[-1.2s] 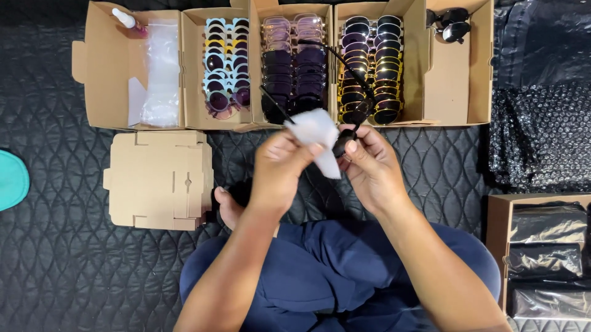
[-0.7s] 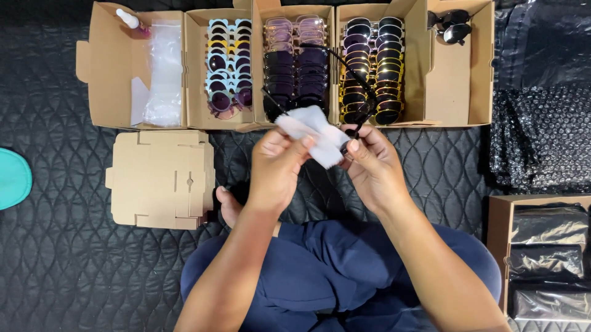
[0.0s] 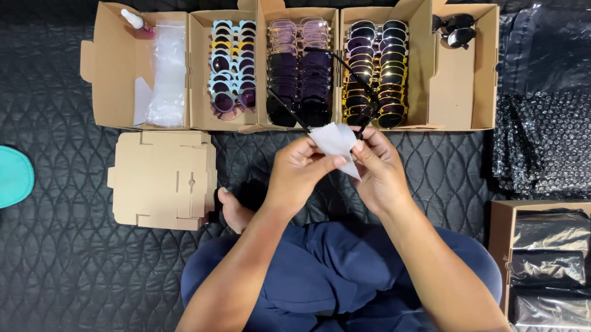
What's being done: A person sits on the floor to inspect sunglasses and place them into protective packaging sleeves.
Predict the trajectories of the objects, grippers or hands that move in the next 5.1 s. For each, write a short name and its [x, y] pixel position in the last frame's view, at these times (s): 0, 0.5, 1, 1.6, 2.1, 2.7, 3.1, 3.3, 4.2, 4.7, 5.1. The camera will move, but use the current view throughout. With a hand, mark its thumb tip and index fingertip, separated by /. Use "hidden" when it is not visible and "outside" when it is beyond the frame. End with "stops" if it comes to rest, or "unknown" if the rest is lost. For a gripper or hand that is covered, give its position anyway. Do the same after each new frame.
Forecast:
black sunglasses: [358, 129] [358, 130] [357, 130] [352, 131] [355, 123] [354, 147] [356, 158] [353, 148] [364, 130] [364, 131] [358, 141]
white cleaning cloth: [336, 145] [336, 147] [330, 140] [300, 127] [315, 140] [312, 157] [309, 161] [323, 162] [330, 142] [343, 146] [279, 117]
left hand: [343, 157]/[334, 142] [342, 157]/[332, 142] [332, 149]/[323, 138] [279, 119]/[289, 118] [306, 139]/[308, 134] [306, 152]/[310, 149] [305, 159]/[306, 155] [324, 169]/[318, 160] [321, 147]/[325, 138] [345, 164]/[339, 149] [267, 116]/[274, 124]
right hand: [354, 142]/[348, 130] [356, 142]/[349, 134] [353, 144]/[345, 133] [349, 143]/[340, 133] [348, 142]/[345, 127] [340, 166]/[343, 147] [344, 173]/[343, 155] [343, 164]/[341, 148] [356, 145]/[350, 139] [359, 144]/[350, 138] [353, 153]/[346, 142]

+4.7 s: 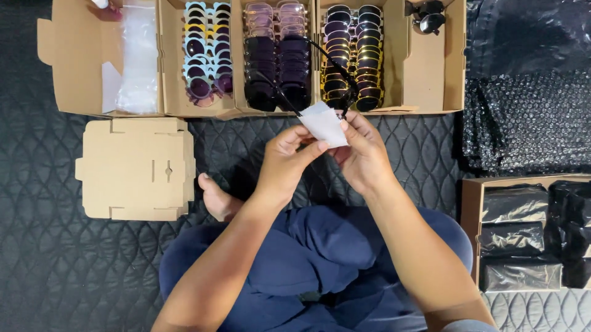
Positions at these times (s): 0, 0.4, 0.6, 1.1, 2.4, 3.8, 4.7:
black sunglasses: [344, 109] [338, 119] [338, 119] [343, 115] [340, 124] [335, 125] [346, 117]
white cleaning cloth: [324, 124] [259, 95] [252, 93] [312, 121] [251, 96] [260, 100] [322, 134]
left hand: [326, 142]/[321, 128] [246, 93]/[254, 102] [231, 87]/[245, 99] [312, 131]/[310, 128] [231, 90]/[244, 93] [236, 95]/[250, 99] [322, 137]/[318, 138]
right hand: [340, 122]/[331, 118] [334, 130]/[327, 120] [334, 134]/[326, 122] [340, 127]/[329, 116] [332, 140]/[328, 125] [334, 138]/[324, 126] [340, 129]/[333, 118]

